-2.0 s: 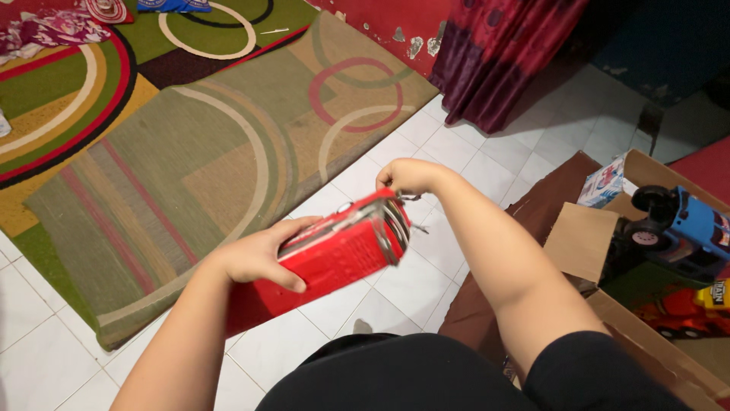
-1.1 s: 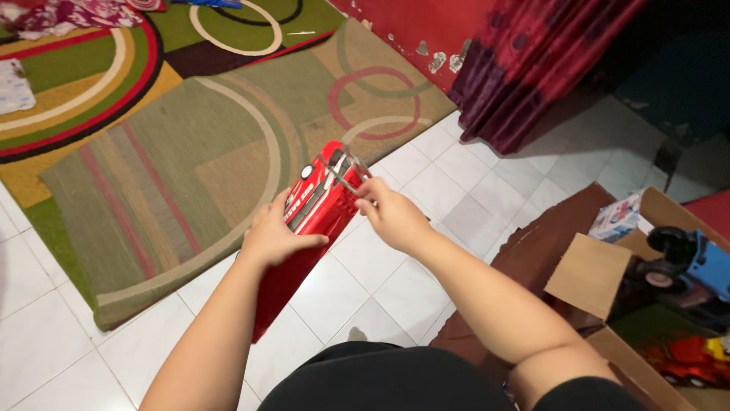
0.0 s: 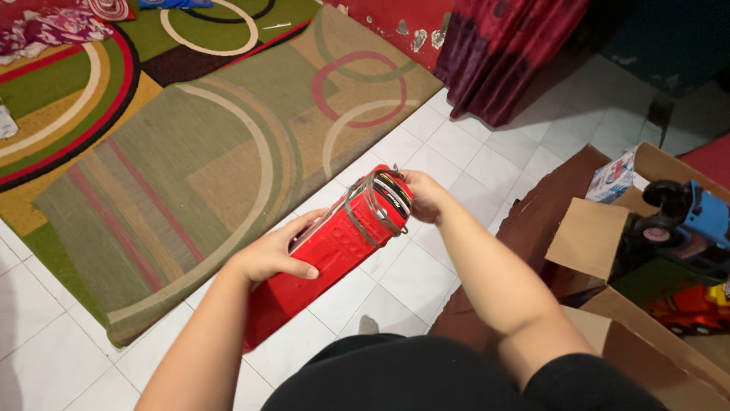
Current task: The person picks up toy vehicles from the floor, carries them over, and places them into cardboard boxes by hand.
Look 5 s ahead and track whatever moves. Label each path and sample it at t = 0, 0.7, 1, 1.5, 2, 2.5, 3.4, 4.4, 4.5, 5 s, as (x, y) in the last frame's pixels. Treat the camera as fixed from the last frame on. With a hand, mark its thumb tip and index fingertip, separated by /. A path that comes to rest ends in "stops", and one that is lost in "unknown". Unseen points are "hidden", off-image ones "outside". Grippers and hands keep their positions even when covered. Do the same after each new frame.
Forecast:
red toy bus with string: (325, 253) (410, 177) (448, 147) (467, 90) (562, 59) outside outside outside outside outside
left hand: (311, 279)/(329, 214) (394, 193)/(404, 152) (433, 165)/(436, 131) (457, 107)/(463, 88) (546, 78)/(569, 77) (729, 110)/outside outside (693, 273)/(695, 281) (700, 279)/(699, 289) (720, 278)/(711, 287)
right hand: (384, 187)/(377, 185) (510, 128)/(465, 120) (499, 130)/(506, 100) (500, 83)/(523, 68) (597, 77)/(641, 82) outside outside outside outside outside

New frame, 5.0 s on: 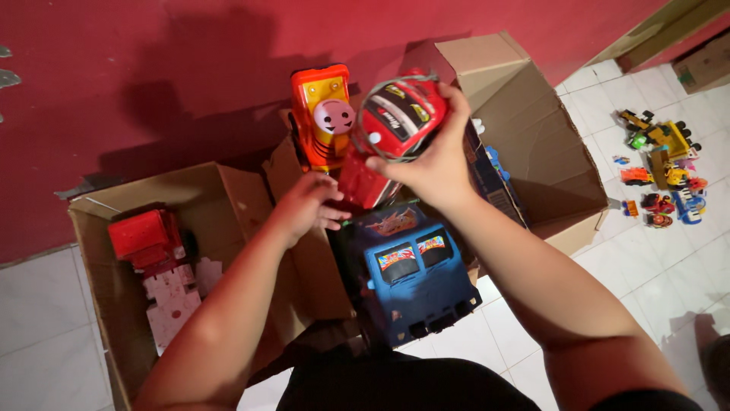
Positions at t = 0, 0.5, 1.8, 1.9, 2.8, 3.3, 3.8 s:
red toy bus with string: (388, 139) (370, 157) (360, 169) (360, 167) (360, 167) hidden hidden
left hand: (328, 187)/(333, 184) (361, 209)/(343, 166) (350, 204)/(331, 160) (349, 202)/(322, 154) (530, 268)/(501, 211) (639, 354)/(626, 315) (720, 311)/(703, 287)
right hand: (374, 162)/(438, 88) (365, 184)/(416, 124) (431, 181)/(415, 171) (437, 181)/(419, 171) (628, 288)/(595, 261) outside outside

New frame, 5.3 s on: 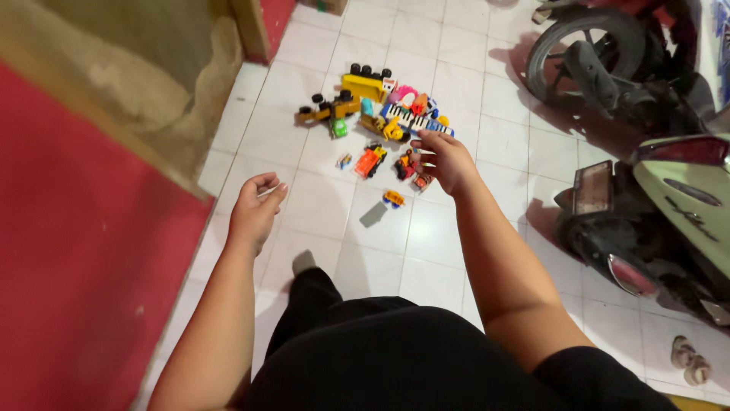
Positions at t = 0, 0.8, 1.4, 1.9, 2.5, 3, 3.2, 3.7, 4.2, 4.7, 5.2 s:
yellow toy dump trailer: (379, 126) (379, 126) (379, 126) (379, 126) (379, 126) (379, 126) (380, 125) (381, 128) (380, 132) (408, 102) (446, 66)
bright yellow toy animal figure: (394, 131) (394, 131) (394, 131) (394, 131) (394, 127) (395, 148) (392, 154) (397, 147) stops
small mustard toy animal figure: hidden (380, 121) (380, 121) (380, 121) (379, 126) (374, 127) (366, 141) stops
left hand: (284, 188)/(274, 177) (315, 64)/(310, 65) (362, 108)/(359, 114) (376, 123)/(372, 125) (383, 128)/(376, 128) (371, 129)/(373, 118) (364, 132)/(370, 124) (367, 123)/(366, 124) (361, 120)/(359, 123) (388, 86)/(382, 95) (427, 44)/(420, 55)
right hand: (426, 135)/(420, 137) (421, 92)/(417, 99) (395, 119)/(392, 125) (387, 134)/(388, 140) (384, 128)/(403, 127) (386, 147)/(399, 152) (384, 154)/(395, 161) (393, 152)/(403, 157) (391, 138)/(396, 152) (417, 93)/(419, 115) (455, 55)/(463, 74)

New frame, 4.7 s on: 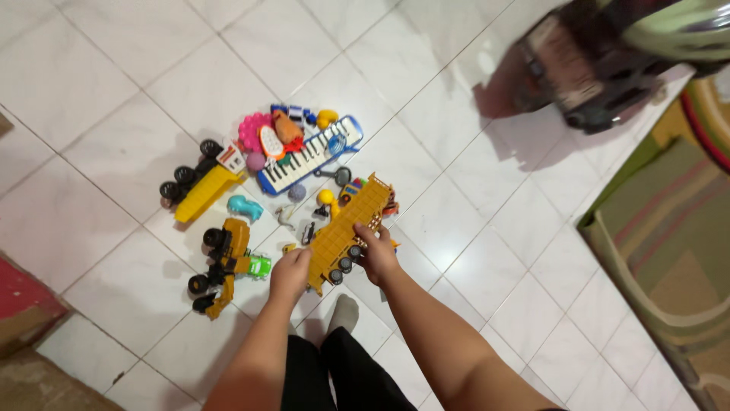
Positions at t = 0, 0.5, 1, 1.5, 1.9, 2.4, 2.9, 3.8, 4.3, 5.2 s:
yellow toy dump trailer: (348, 232) (424, 237) (562, 292) (577, 371) outside outside outside outside outside outside
left hand: (308, 250)/(309, 257) (389, 270)/(367, 255) (539, 410)/(495, 320) (501, 398)/(485, 300) outside outside outside outside outside outside
right hand: (358, 227)/(370, 223) (458, 252)/(461, 226) (677, 318)/(631, 287) outside outside outside outside outside outside outside

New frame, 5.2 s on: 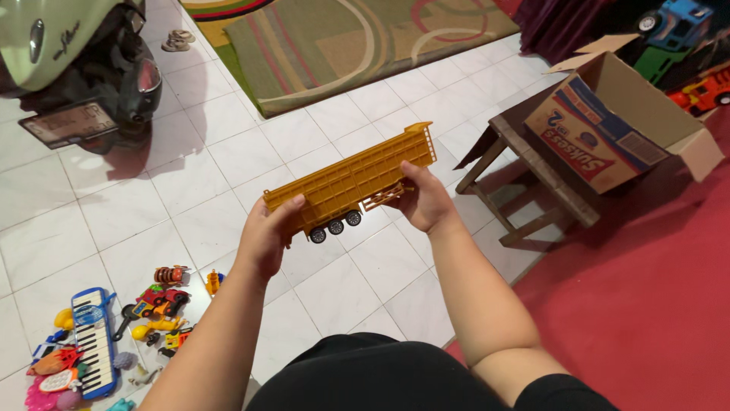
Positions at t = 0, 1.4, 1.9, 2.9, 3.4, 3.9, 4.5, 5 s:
yellow toy dump trailer: (350, 183) (363, 108) (359, 89) outside outside outside outside outside
left hand: (293, 195)/(294, 191) (364, 102)/(364, 87) (360, 86)/(363, 73) (394, 5)/outside outside outside outside outside
right hand: (407, 164)/(390, 158) (408, 64)/(407, 66) (377, 56)/(382, 52) outside outside outside outside outside

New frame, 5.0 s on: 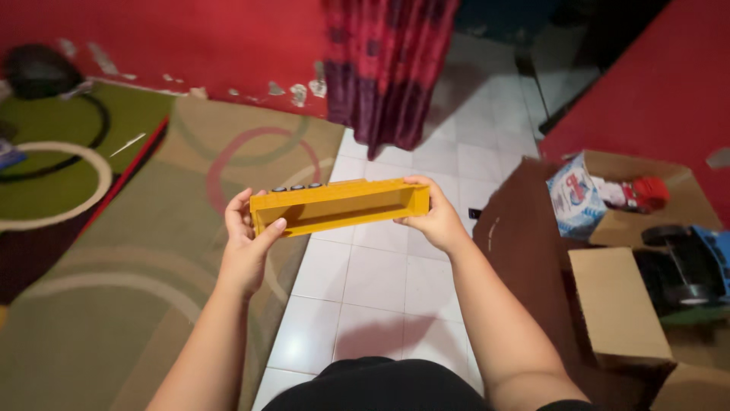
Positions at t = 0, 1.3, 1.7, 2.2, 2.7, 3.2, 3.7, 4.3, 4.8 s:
yellow toy dump trailer: (340, 205) (561, 105) (635, 99) (671, 124) (666, 151) (657, 187) (656, 201) (617, 240) (602, 252)
left hand: (281, 223)/(252, 191) (539, 81)/(536, 85) (609, 73)/(620, 71) (654, 93)/(663, 101) (687, 135)/(683, 148) (690, 184)/(686, 197) (641, 196)/(657, 206) (625, 192)/(636, 200) (625, 192)/(636, 200)
right hand: (399, 219)/(405, 181) (578, 128)/(606, 115) (656, 130)/(699, 127) (704, 151)/(717, 168) (655, 153)/(648, 170) (636, 180)/(623, 188) (631, 200)/(619, 203) (593, 243)/(586, 247) (576, 254)/(573, 263)

